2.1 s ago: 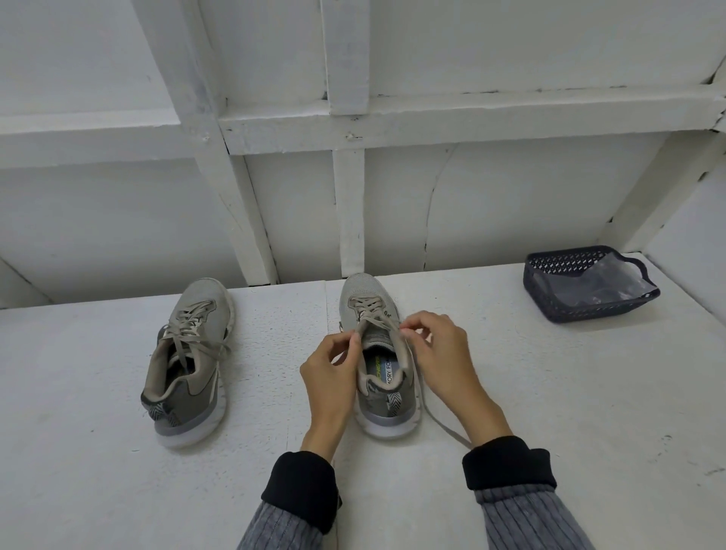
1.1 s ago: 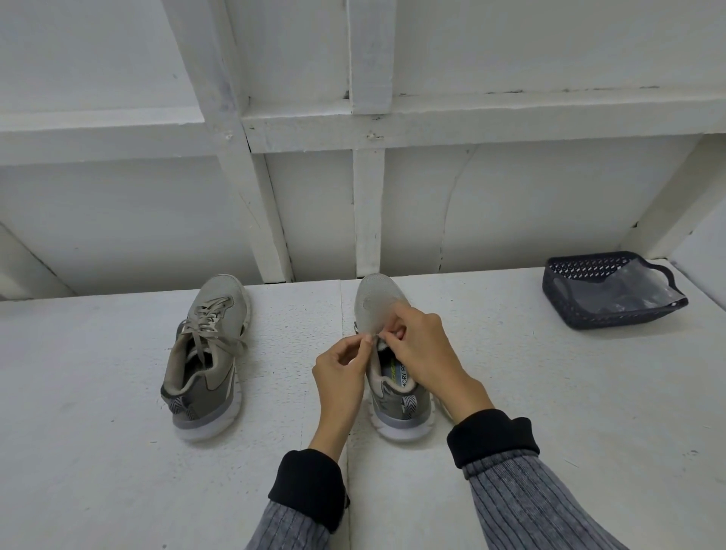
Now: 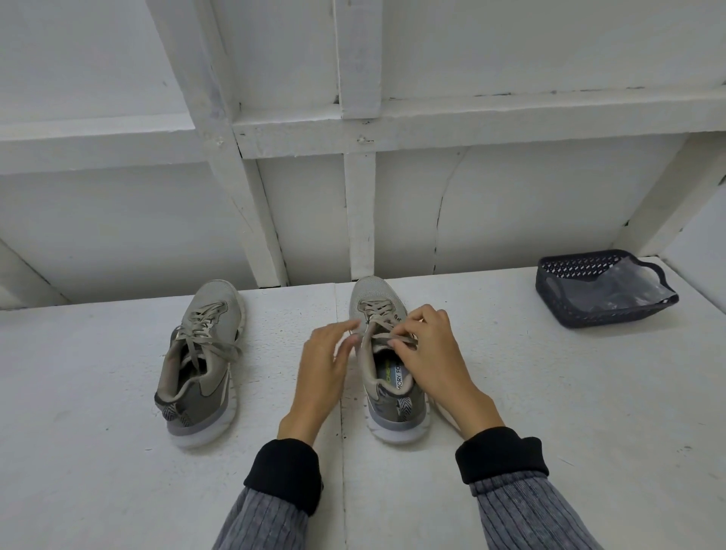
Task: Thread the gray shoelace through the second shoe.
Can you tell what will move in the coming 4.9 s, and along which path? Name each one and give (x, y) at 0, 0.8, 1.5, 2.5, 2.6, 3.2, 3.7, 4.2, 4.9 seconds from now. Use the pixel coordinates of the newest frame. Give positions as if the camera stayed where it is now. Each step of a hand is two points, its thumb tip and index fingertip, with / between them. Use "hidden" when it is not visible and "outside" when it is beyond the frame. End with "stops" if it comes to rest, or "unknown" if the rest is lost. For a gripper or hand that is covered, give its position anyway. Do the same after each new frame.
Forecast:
left hand: (356, 334)/(363, 320) (356, 333)/(365, 333) (349, 338)/(365, 341) (364, 314)/(363, 313) (364, 313)/(361, 315) (369, 321)/(372, 320) (371, 318)/(365, 322) (371, 318)/(371, 321) (381, 319)/(379, 322)
right hand: (390, 338)/(390, 332) (414, 334)/(405, 337) (419, 343)/(406, 336) (390, 316)/(383, 315) (392, 314)/(385, 315) (401, 319)/(395, 316) (407, 315)/(405, 318) (403, 318)/(400, 320) (402, 319)/(399, 324)

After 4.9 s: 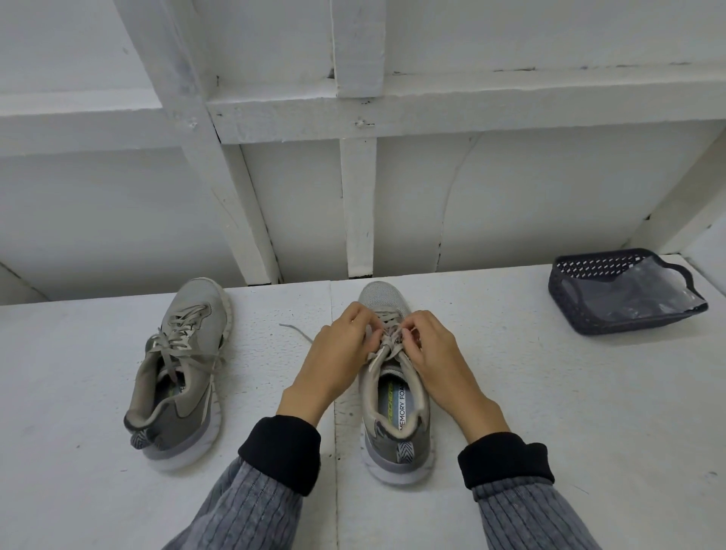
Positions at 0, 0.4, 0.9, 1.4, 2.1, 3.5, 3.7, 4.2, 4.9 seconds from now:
gray shoelace: (389, 337) (387, 342) (388, 336) (388, 343) (389, 343) (389, 345) (390, 351) stops
left hand: (380, 328)/(378, 330) (378, 330)/(381, 331) (375, 329)/(377, 337) (376, 332)/(373, 332) (365, 335)/(367, 338) (368, 344)/(376, 342) (368, 345)/(378, 345) (355, 350)/(361, 355) (311, 381)/(319, 395)
right hand: (404, 329)/(400, 334) (401, 335)/(394, 335) (404, 332)/(402, 335) (404, 334)/(402, 337) (412, 330)/(405, 334) (414, 346)/(408, 346) (405, 346)/(400, 349) (427, 351)/(426, 352) (467, 383)/(469, 400)

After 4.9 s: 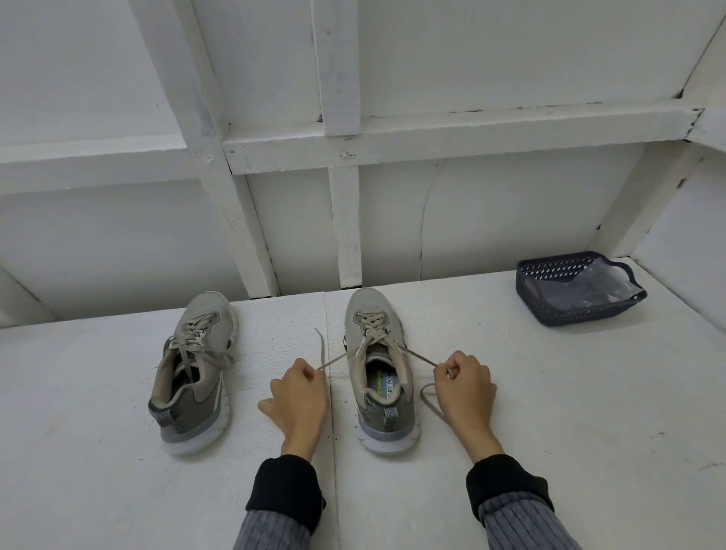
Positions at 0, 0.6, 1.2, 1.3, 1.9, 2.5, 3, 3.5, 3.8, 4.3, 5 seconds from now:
gray shoelace: (375, 336) (377, 328) (377, 328) (377, 328) (377, 328) (377, 328) (377, 332) (376, 317) (376, 310) (381, 288) (374, 312)
left hand: (309, 373)/(316, 383) (383, 347)/(379, 339) (376, 349)/(365, 351) (377, 346)/(367, 349) (379, 362)/(371, 348) (371, 342)/(368, 339) (352, 350)/(350, 369) (329, 222)/(354, 229) (342, 188)/(351, 176) (382, 264)/(384, 261) (381, 288)/(385, 274)
right hand: (446, 367)/(448, 380) (395, 346)/(392, 345) (392, 350)/(384, 339) (386, 355)/(384, 339) (398, 348)/(396, 338) (396, 342)/(391, 337) (408, 354)/(407, 368) (430, 231)/(408, 230) (424, 191)/(414, 179) (409, 248)/(391, 265) (386, 287)/(398, 283)

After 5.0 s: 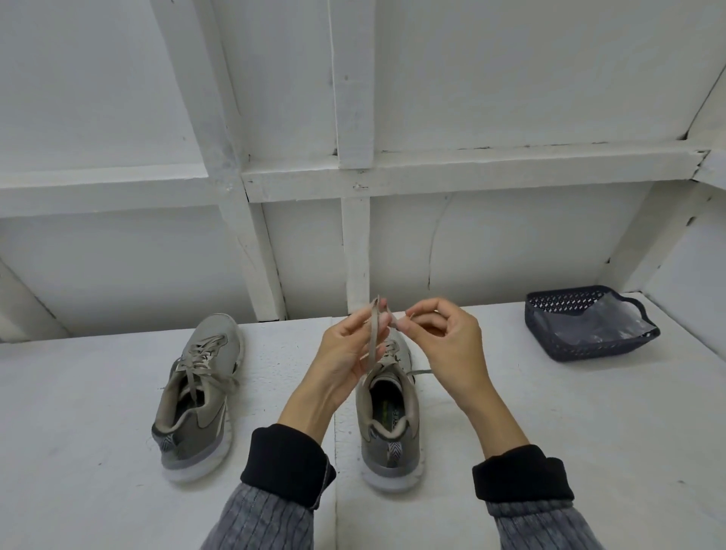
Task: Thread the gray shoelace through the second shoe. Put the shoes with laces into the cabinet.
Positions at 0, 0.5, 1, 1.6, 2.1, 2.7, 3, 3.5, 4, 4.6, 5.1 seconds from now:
gray shoelace: (382, 344) (382, 362) (383, 362) (384, 362) (385, 367) (387, 353) (390, 350) (389, 352) (386, 351) (385, 367) (379, 364)
left hand: (389, 319)/(394, 304) (293, 387)/(300, 372) (352, 367)/(356, 371) (362, 363)/(372, 359) (345, 365)/(348, 383) (376, 331)/(387, 329) (388, 347)/(381, 348) (377, 346)/(377, 341) (383, 345)/(391, 345) (335, 373)/(346, 383) (220, 417)/(190, 417)
right hand: (395, 318)/(406, 315) (454, 372)/(452, 365) (418, 374)/(410, 378) (411, 369)/(402, 370) (431, 374)/(428, 387) (405, 339)/(396, 327) (399, 345)/(392, 342) (400, 340)/(390, 336) (396, 347)/(388, 339) (436, 369)/(430, 371) (377, 381)/(376, 385)

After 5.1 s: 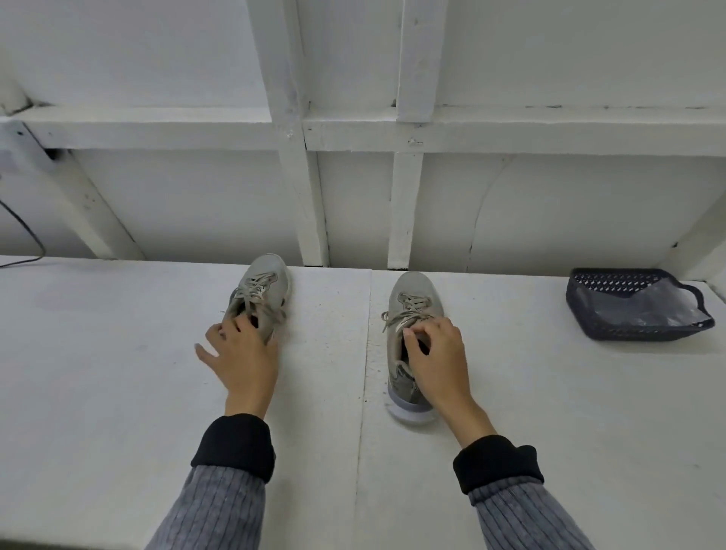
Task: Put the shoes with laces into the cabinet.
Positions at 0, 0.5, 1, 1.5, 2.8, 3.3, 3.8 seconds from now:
gray sneaker: (256, 312) (354, 332) (355, 332) (362, 363) outside outside (395, 515)
gray sneaker: (413, 346) (413, 345) (415, 340) (426, 361) outside outside (439, 500)
gray shoelace: (411, 313) (411, 313) (418, 318) (432, 341) outside outside (463, 510)
left hand: (270, 341)/(245, 337) (378, 365)/(364, 359) (385, 366)/(332, 330) (391, 399)/(347, 361) outside outside (416, 526)/(378, 494)
right hand: (410, 329)/(408, 333) (443, 344)/(441, 345) (381, 375)/(437, 341) (400, 407)/(450, 374) outside outside (420, 531)/(455, 510)

